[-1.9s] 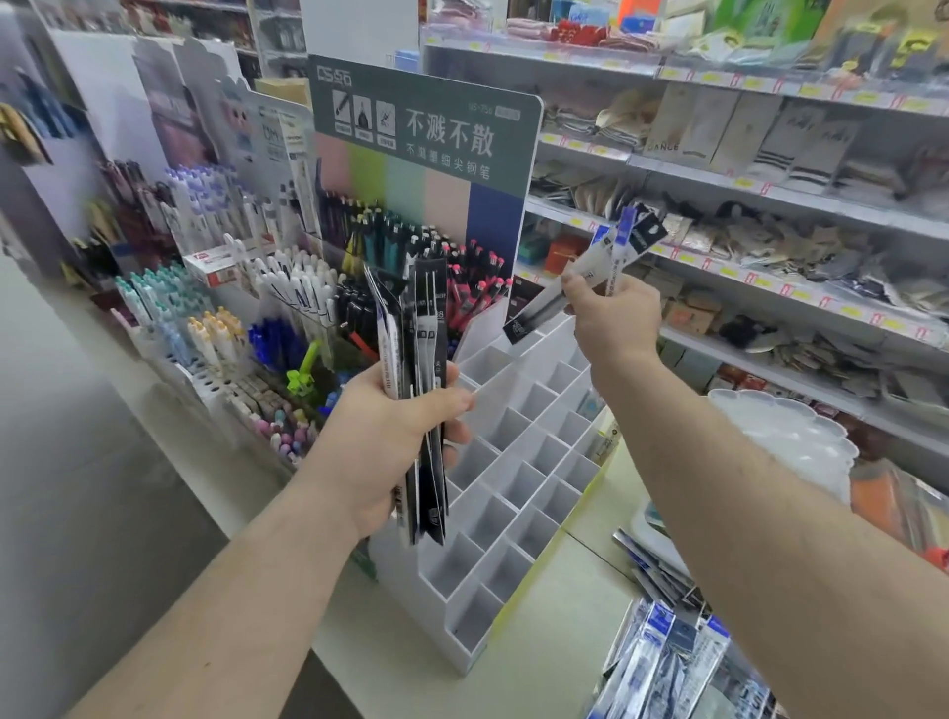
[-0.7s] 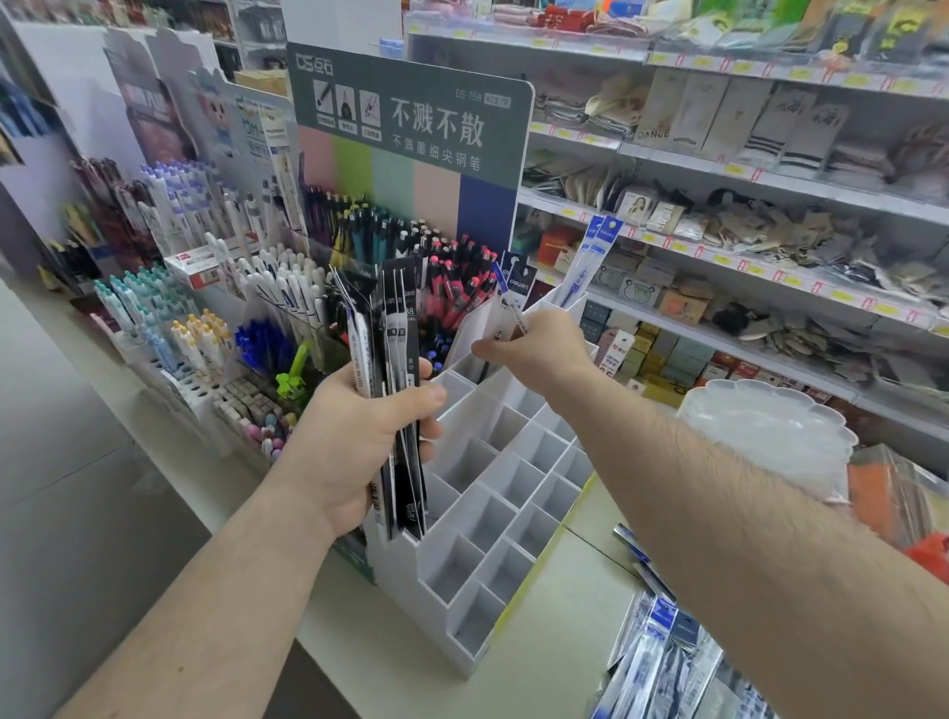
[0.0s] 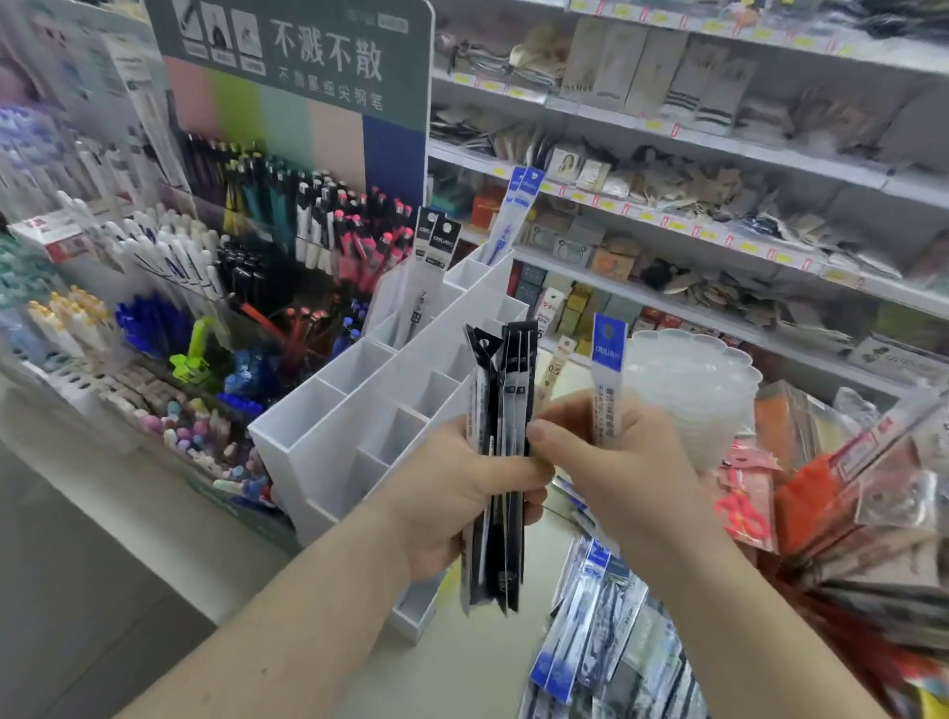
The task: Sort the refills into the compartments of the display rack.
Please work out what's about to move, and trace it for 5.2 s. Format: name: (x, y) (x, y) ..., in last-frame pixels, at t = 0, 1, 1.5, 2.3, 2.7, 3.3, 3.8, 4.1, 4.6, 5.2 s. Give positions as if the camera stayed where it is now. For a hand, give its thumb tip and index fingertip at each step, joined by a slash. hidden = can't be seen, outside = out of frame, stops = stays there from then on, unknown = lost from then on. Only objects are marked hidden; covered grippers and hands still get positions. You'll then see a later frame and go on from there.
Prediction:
bundle of black refill packets: (498, 463) (493, 464) (477, 466) (294, 381) (335, 391) (483, 463) (542, 494) (531, 496) (557, 519) (535, 490)
blue refill packet: (607, 400) (665, 452) (594, 442) (505, 212) (438, 265) (596, 394) (672, 471) (685, 502) (644, 482) (696, 481)
black and white refill packet: hidden (600, 455) (528, 461) (463, 237) (427, 282) stops
bunch of black and white refill packets: hidden hidden hidden hidden hidden hidden (623, 497) (647, 489) (614, 486) (661, 480)
blue refill packet: hidden hidden hidden hidden hidden hidden hidden hidden (567, 530) (620, 524)
left hand: (555, 482)/(554, 452) (537, 477)/(517, 445) (529, 471)/(524, 442) (351, 356)/(336, 345) (389, 370)/(379, 357) (507, 477)/(545, 449) (570, 514)/(606, 489) (575, 488)/(570, 474) (584, 557)/(614, 503) (568, 501)/(583, 488)
right hand: (525, 429)/(534, 439) (609, 423)/(626, 443) (537, 416)/(553, 437) (451, 221)/(462, 265) (400, 298)/(426, 317) (522, 418)/(528, 431) (632, 479)/(635, 507) (640, 446)/(649, 496) (569, 485)/(565, 480) (613, 475)/(616, 470)

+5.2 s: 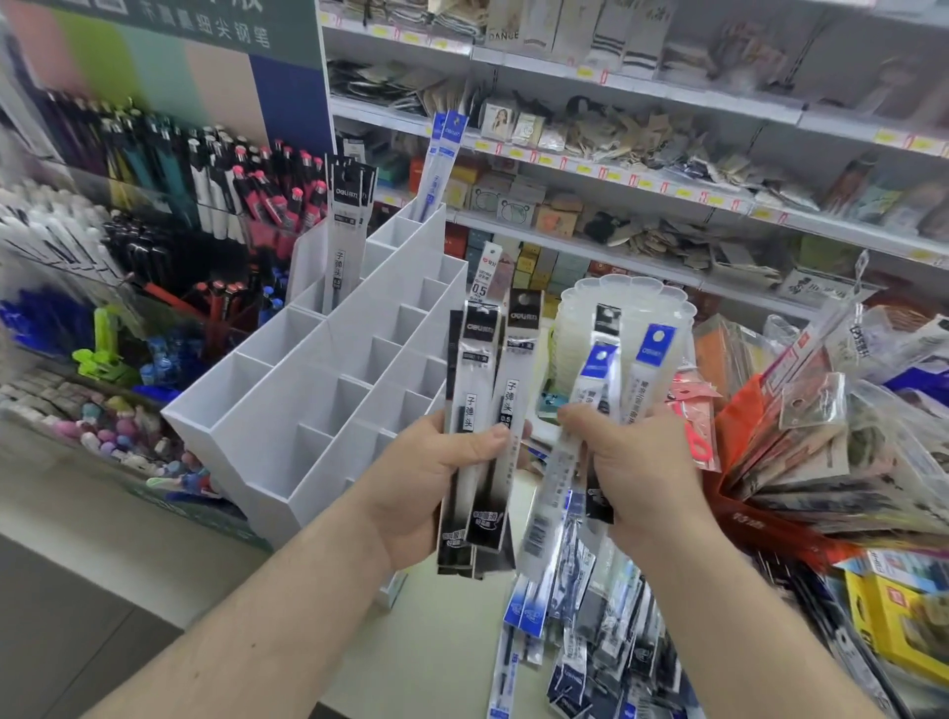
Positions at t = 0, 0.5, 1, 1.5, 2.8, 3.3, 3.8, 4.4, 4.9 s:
bundle of black refill packets: (480, 437) (486, 440) (489, 443) (487, 458) (466, 430) (479, 437) (471, 439) (465, 440) (430, 435)
blue refill packet: (635, 408) (615, 417) (592, 420) (611, 422) (636, 439) (606, 442) (602, 426) (576, 427) (539, 415)
bunch of black and white refill packets: (602, 412) (577, 424) (543, 432) (551, 440) (570, 440) (549, 450) (536, 422) (521, 413) (480, 408)
left hand: (512, 443)/(528, 429) (521, 443)/(522, 419) (530, 443)/(525, 416) (522, 454)/(557, 435) (516, 426)/(500, 406) (539, 437)/(524, 412) (521, 450)/(525, 422) (529, 444)/(522, 415) (481, 434)/(488, 404)
right hand: (556, 414)/(560, 410) (574, 382)/(539, 407) (528, 403)/(511, 415) (538, 407)/(540, 424) (562, 429)/(567, 429) (533, 429)/(541, 440) (535, 419)/(544, 428) (523, 402)/(520, 424) (475, 404)/(483, 407)

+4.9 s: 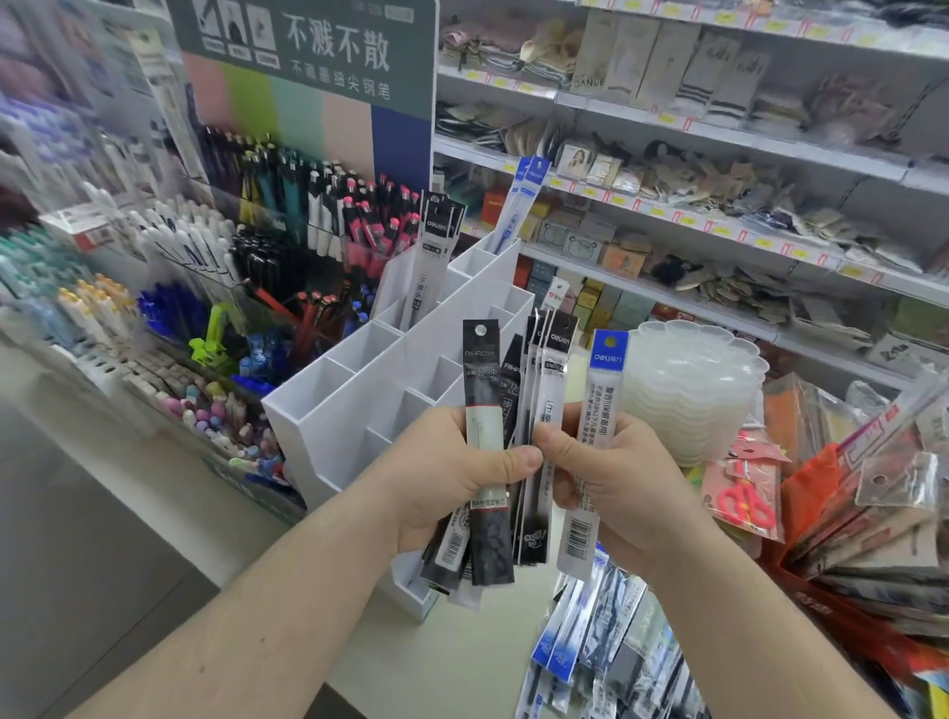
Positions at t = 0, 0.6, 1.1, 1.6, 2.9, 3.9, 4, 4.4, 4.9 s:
bundle of black refill packets: (485, 454) (405, 411) (305, 352) (295, 355) (402, 363) (511, 415) (512, 410) (489, 408) (509, 421)
blue refill packet: (593, 449) (517, 407) (516, 264) (480, 218) (505, 377) (630, 377) (633, 387) (600, 400) (609, 395)
bunch of black and white refill packets: (541, 434) (464, 375) (456, 250) (428, 227) (426, 245) stops
left hand: (535, 460)/(543, 432) (458, 408)/(463, 387) (354, 338)/(348, 328) (347, 345)/(340, 332) (448, 349)/(454, 330) (549, 417)/(560, 390) (548, 402)/(570, 385) (524, 392)/(560, 394) (565, 434)/(554, 410)
right hand: (531, 431)/(539, 435) (464, 392)/(479, 408) (473, 246)/(486, 257) (438, 222)/(446, 262) (498, 347)/(473, 328) (560, 353)/(569, 393) (572, 357)/(580, 379) (545, 369)/(545, 385) (544, 340)/(561, 391)

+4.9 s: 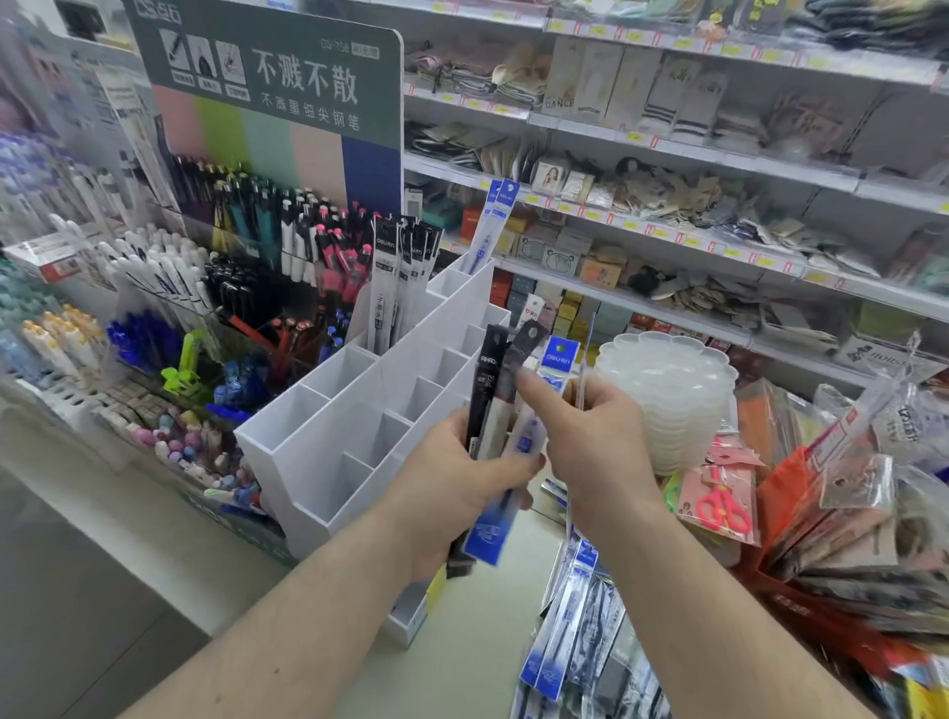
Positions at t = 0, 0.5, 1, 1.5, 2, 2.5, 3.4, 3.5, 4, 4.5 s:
bundle of black refill packets: (486, 442) (461, 431) (456, 415) (392, 329) (372, 315) (372, 318) (436, 394) (448, 408) (467, 448) (463, 443)
blue refill packet: (578, 415) (524, 417) (505, 405) (528, 288) (531, 233) (510, 221) (480, 224) stops
blue refill packet: (522, 449) (493, 419) (487, 405) (524, 286) (529, 229) (506, 218) (486, 226) stops
left hand: (541, 454)/(530, 429) (499, 427)/(501, 411) (498, 418)/(493, 400) (422, 319)/(421, 308) (405, 302)/(404, 286) (405, 309)/(403, 295) (474, 380)/(490, 376) (471, 402)/(497, 387) (497, 446)/(520, 439) (490, 431)/(509, 431)
right hand: (517, 362)/(536, 410) (519, 398)/(522, 388) (507, 384)/(494, 379) (528, 288)/(527, 291) (542, 247)/(524, 240) (508, 226)/(507, 233) (490, 292)/(493, 308) (484, 331)/(491, 351) (511, 413)/(496, 413) (532, 408)/(515, 410)

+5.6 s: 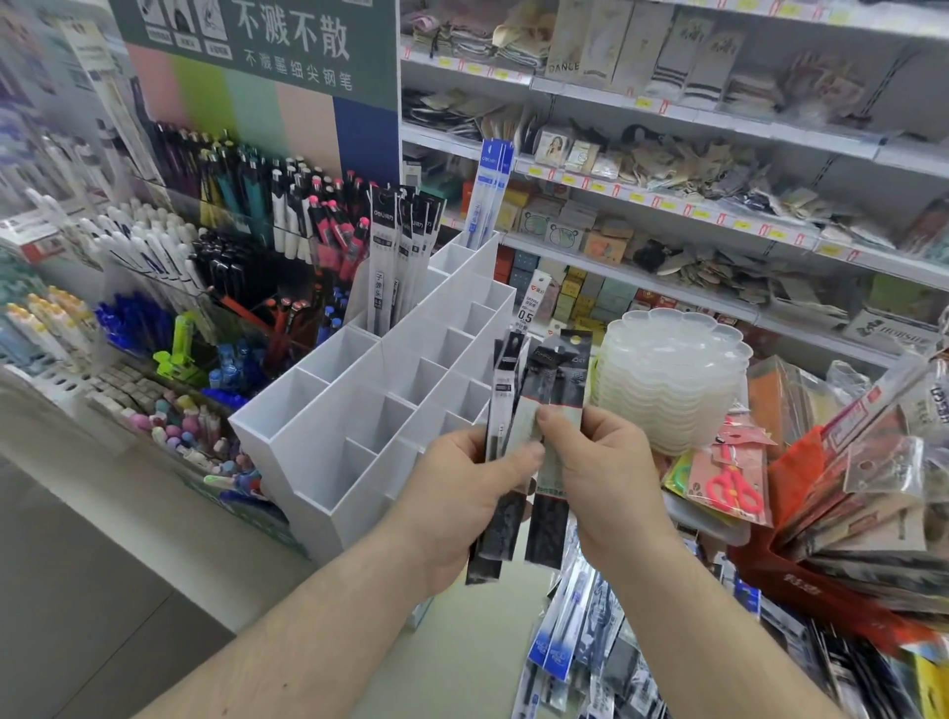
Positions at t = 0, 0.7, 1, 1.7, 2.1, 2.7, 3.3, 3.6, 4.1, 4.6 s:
bundle of black refill packets: (497, 452) (484, 455) (481, 457) (387, 461) (234, 444) (127, 480) (292, 465) (419, 459) (389, 446) (370, 461)
dark refill packets with pale labels: (549, 445) (524, 439) (515, 440) (437, 446) (466, 361) (350, 425) (349, 391) (349, 368) stops
black and white refill packet: (500, 437) (484, 448) (488, 442) (410, 433) (262, 435) (179, 461) (353, 445) (458, 450) (535, 413) (463, 421)
left hand: (535, 443)/(544, 444) (524, 431)/(542, 437) (515, 441)/(544, 440) (440, 436)/(461, 452) (290, 401)/(317, 385) (229, 425)/(248, 414) (370, 438)/(393, 417) (467, 424)/(490, 428) (403, 356)/(439, 411) (380, 362)/(459, 427)
right hand: (539, 408)/(524, 417) (522, 389)/(535, 394) (507, 386)/(516, 391) (435, 414)/(436, 430) (475, 327)/(479, 335) (355, 400)/(356, 407) (436, 390)/(454, 370) (458, 407)/(478, 439) (536, 363)/(522, 380) (390, 410)/(392, 426)

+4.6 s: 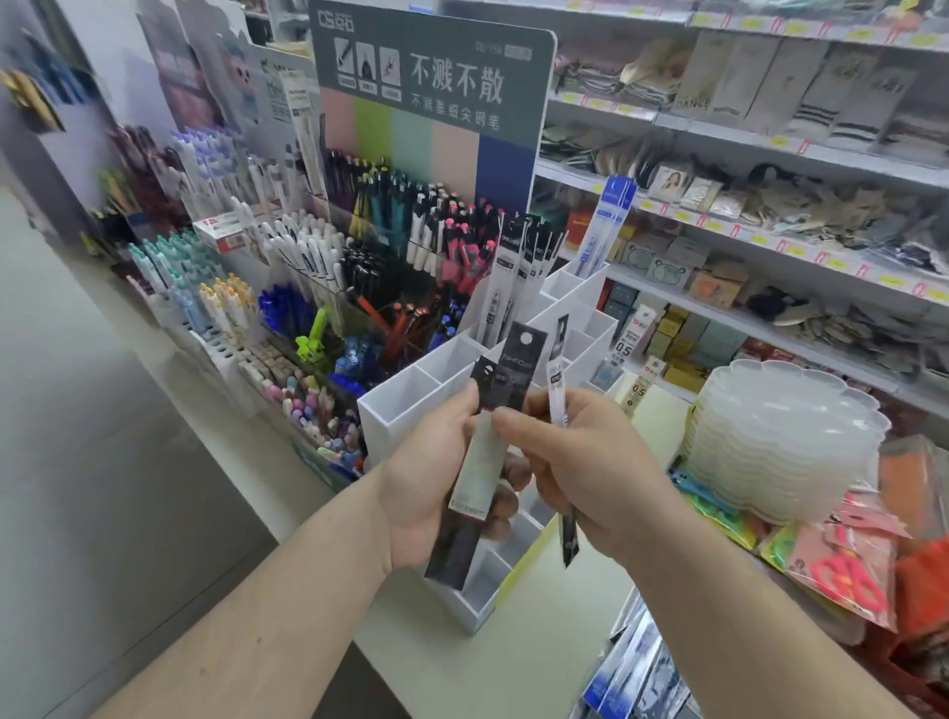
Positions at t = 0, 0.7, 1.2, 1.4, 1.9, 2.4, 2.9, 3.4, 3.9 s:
bundle of black refill packets: (485, 455) (434, 445) (462, 370) stops
black and white refill packet: (560, 437) (480, 420) (534, 374) (533, 351) (548, 250) (505, 279) (496, 284) stops
handful of mixed blue and black refill packets: (627, 664) (627, 664) (627, 664) (627, 664) (627, 664) (627, 664) (627, 664) (627, 664) (706, 660)
left hand: (489, 371)/(554, 443) (395, 365)/(422, 371) (508, 448)/(497, 399) (485, 414)/(481, 373) (487, 390)/(484, 354) (497, 396)/(497, 359) (528, 414)/(528, 381) (611, 631)/(605, 594) (715, 699)/(635, 597)
right hand: (494, 416)/(493, 431) (451, 429)/(466, 450) (538, 327)/(515, 345) (541, 315)/(535, 337) (535, 242)/(532, 277) (493, 281)/(516, 319) (485, 308)/(522, 344) (697, 549)/(717, 601) outside/(718, 666)

